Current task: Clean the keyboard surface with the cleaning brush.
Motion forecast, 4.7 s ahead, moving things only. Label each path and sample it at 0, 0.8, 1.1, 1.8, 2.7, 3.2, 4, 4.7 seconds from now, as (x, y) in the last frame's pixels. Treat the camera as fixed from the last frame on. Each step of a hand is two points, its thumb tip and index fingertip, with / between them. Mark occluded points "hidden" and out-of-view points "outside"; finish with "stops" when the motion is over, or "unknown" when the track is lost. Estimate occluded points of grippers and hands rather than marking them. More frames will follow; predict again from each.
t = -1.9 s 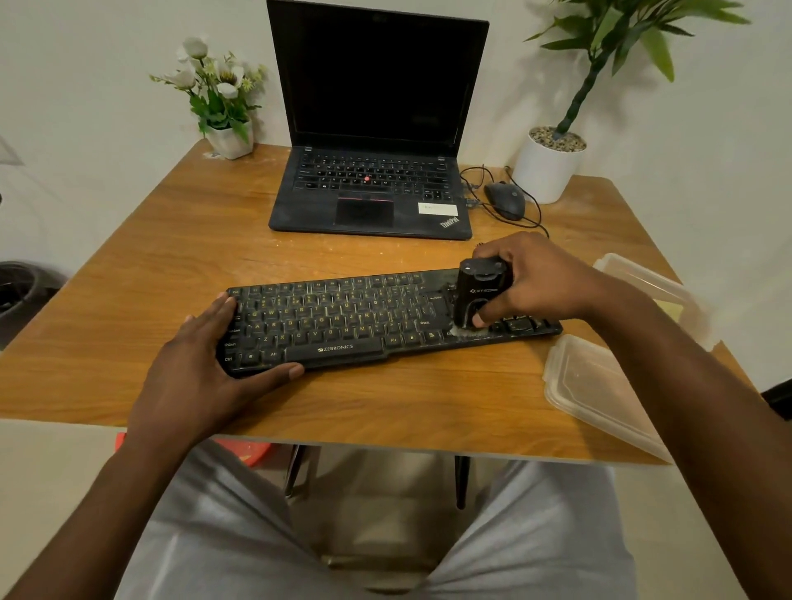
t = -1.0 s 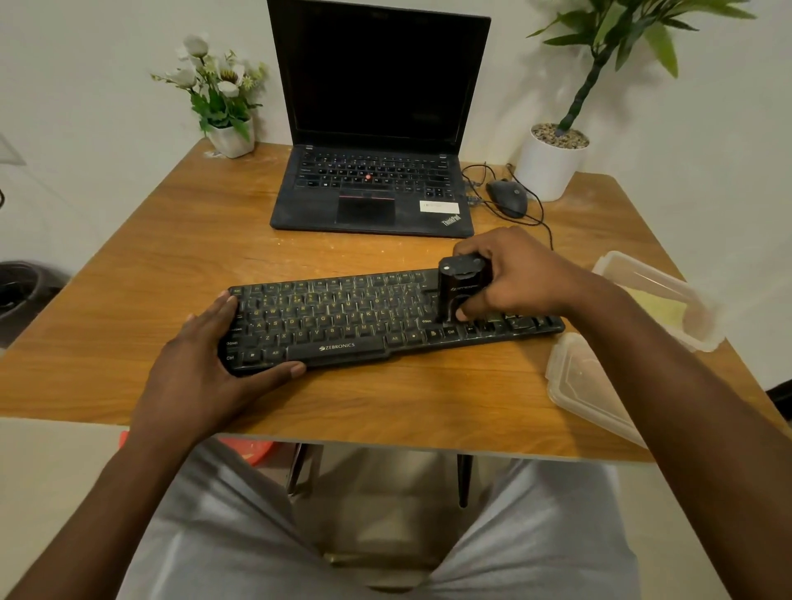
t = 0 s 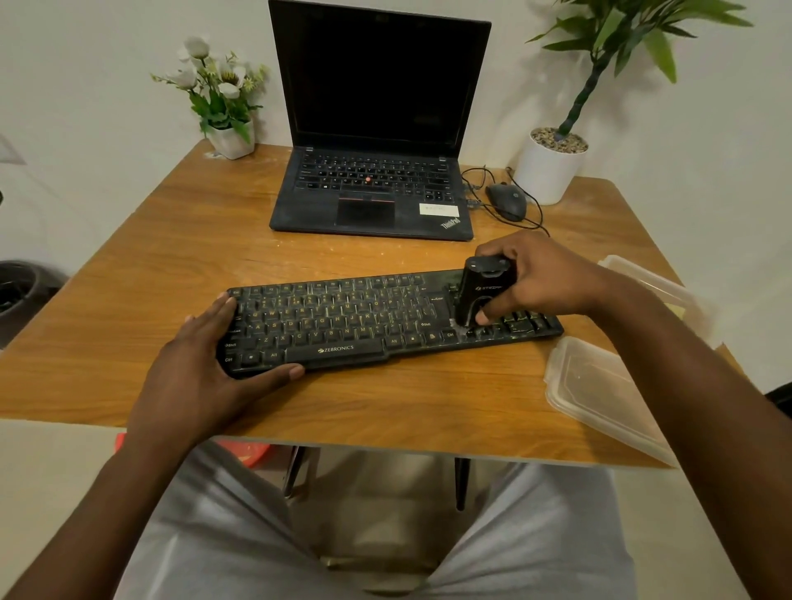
black cleaning brush: (480, 289) (498, 261) (472, 257) (462, 259) (478, 248) (484, 256) (502, 268) (499, 279)
right hand: (483, 320)/(477, 289) (494, 295)/(493, 263) (468, 290)/(469, 256) (462, 290)/(461, 258) (476, 279)/(477, 246) (482, 286)/(481, 255) (497, 303)/(497, 271) (496, 312)/(496, 281)

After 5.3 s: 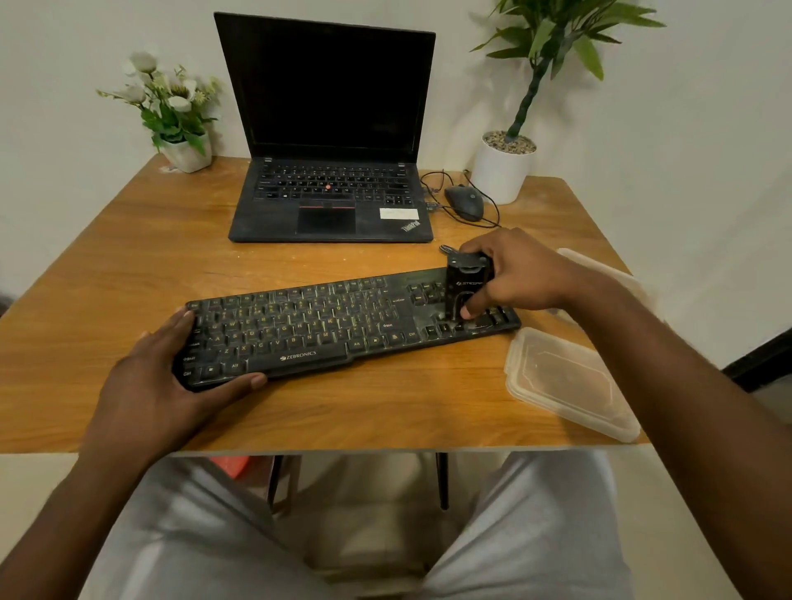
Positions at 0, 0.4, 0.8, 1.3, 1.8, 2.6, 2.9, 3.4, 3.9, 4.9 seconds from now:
black cleaning brush: (465, 283) (446, 288) (463, 280) (474, 279) (464, 283) (504, 291) (508, 299) (493, 301) (491, 299) (529, 287)
left hand: (262, 379)/(192, 307) (260, 380)/(193, 307) (260, 379)/(192, 306) (258, 379)/(189, 307) (258, 380)/(189, 308) (259, 377)/(183, 302) (259, 377)/(185, 302) (261, 380)/(191, 303) (310, 365)/(272, 292) (407, 347)/(386, 293)
right hand: (466, 316)/(463, 287) (447, 319)/(442, 287) (464, 313)/(460, 283) (473, 311)/(466, 282) (463, 315)/(459, 286) (499, 325)/(499, 294) (502, 333)/(501, 301) (485, 333)/(487, 303) (483, 333)/(484, 304) (519, 321)/(525, 293)

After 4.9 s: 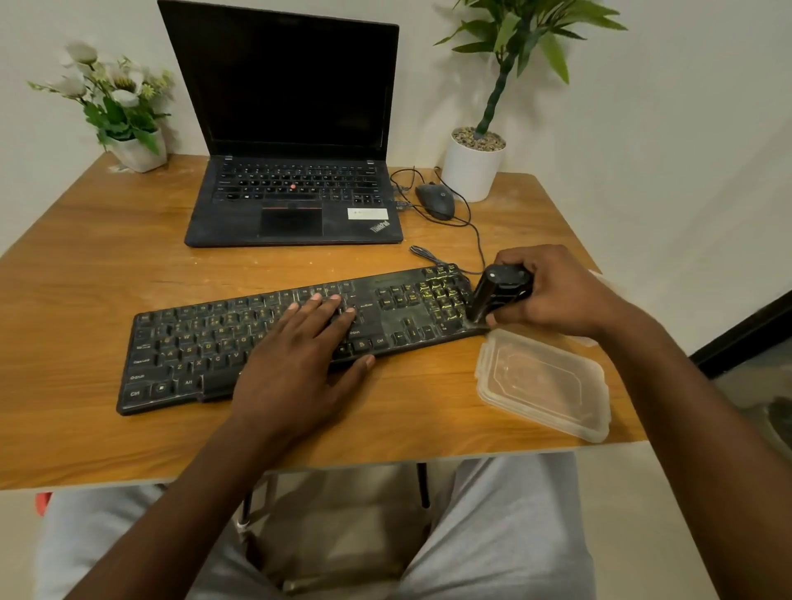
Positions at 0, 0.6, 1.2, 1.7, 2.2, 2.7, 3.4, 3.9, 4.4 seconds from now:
black cleaning brush: (497, 289) (475, 281) (448, 274) (455, 269) (468, 259) (453, 258) (451, 256) (430, 253) (457, 245)
right hand: (488, 325)/(493, 296) (471, 315)/(470, 285) (448, 307)/(447, 276) (453, 305)/(454, 274) (470, 292)/(469, 259) (453, 291)/(452, 260) (451, 287)/(451, 258) (430, 286)/(431, 257) (461, 276)/(457, 245)

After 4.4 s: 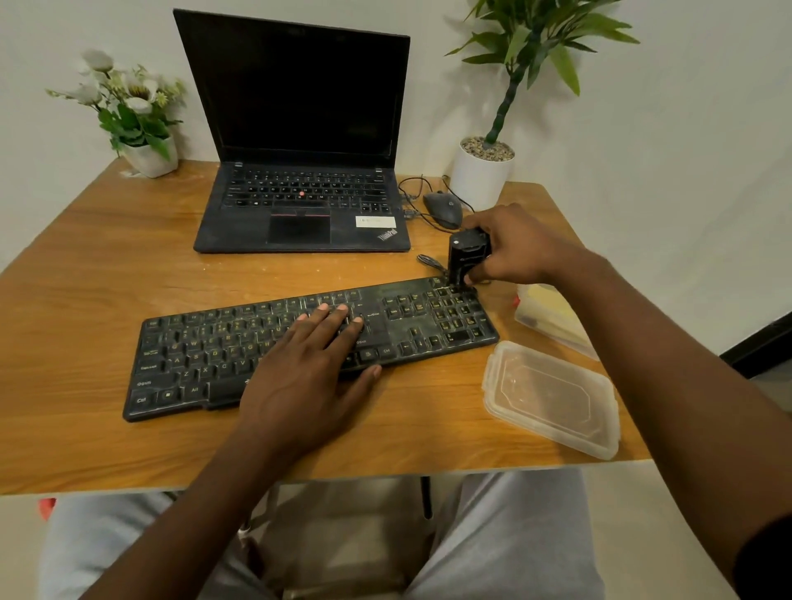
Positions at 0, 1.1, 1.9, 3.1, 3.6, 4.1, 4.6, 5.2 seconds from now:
black cleaning brush: (465, 256) (432, 257) (488, 282) (467, 273) (459, 284) (442, 255) (485, 295) (449, 271)
right hand: (469, 287)/(465, 256) (434, 289)/(430, 259) (488, 313)/(483, 284) (466, 302)/(464, 274) (461, 315)/(456, 287) (440, 283)/(442, 255) (488, 321)/(479, 296) (449, 303)/(448, 273)

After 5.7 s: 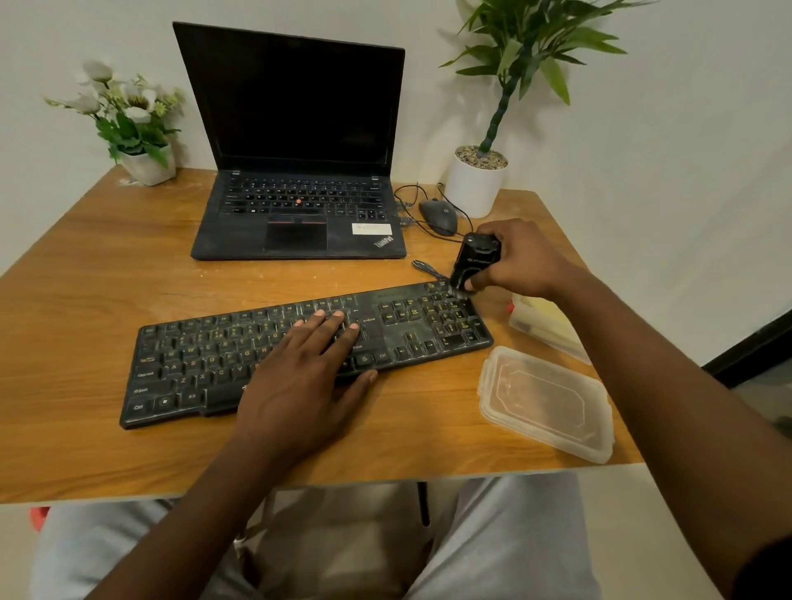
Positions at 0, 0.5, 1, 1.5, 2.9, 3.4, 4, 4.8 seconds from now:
black cleaning brush: (473, 261) (439, 257) (429, 257) (472, 269) (416, 266) (414, 268) (425, 312) (363, 286)
left hand: (375, 372)/(356, 315) (376, 372)/(355, 317) (375, 371)/(354, 316) (373, 371)/(354, 316) (279, 383)/(244, 327) stops
right hand: (469, 290)/(472, 261) (440, 285)/(439, 256) (430, 284)/(432, 256) (469, 302)/(467, 271) (412, 298)/(411, 266) (411, 298)/(409, 266) (432, 340)/(420, 313) (362, 317)/(358, 284)

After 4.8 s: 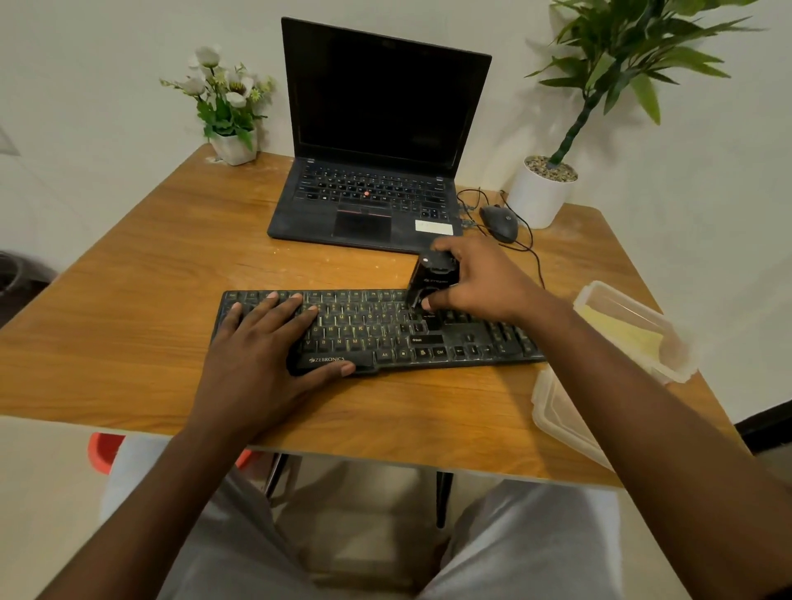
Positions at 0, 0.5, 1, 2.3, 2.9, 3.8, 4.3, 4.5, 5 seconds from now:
black cleaning brush: (431, 280) (416, 277) (428, 271) (386, 265) (390, 301) (380, 273) (362, 316) (357, 277) (363, 313)
left hand: (348, 363)/(313, 303) (350, 362)/(313, 303) (348, 363)/(313, 302) (350, 362)/(312, 299) (349, 362)/(311, 299) (347, 360)/(312, 299) (306, 368)/(266, 303) stops
right hand: (426, 309)/(426, 277) (410, 307)/(412, 275) (425, 299)/(424, 268) (386, 292)/(383, 260) (392, 331)/(383, 300) (378, 300)/(375, 266) (365, 345)/(356, 312) (358, 305)/(351, 272) (365, 341)/(354, 309)

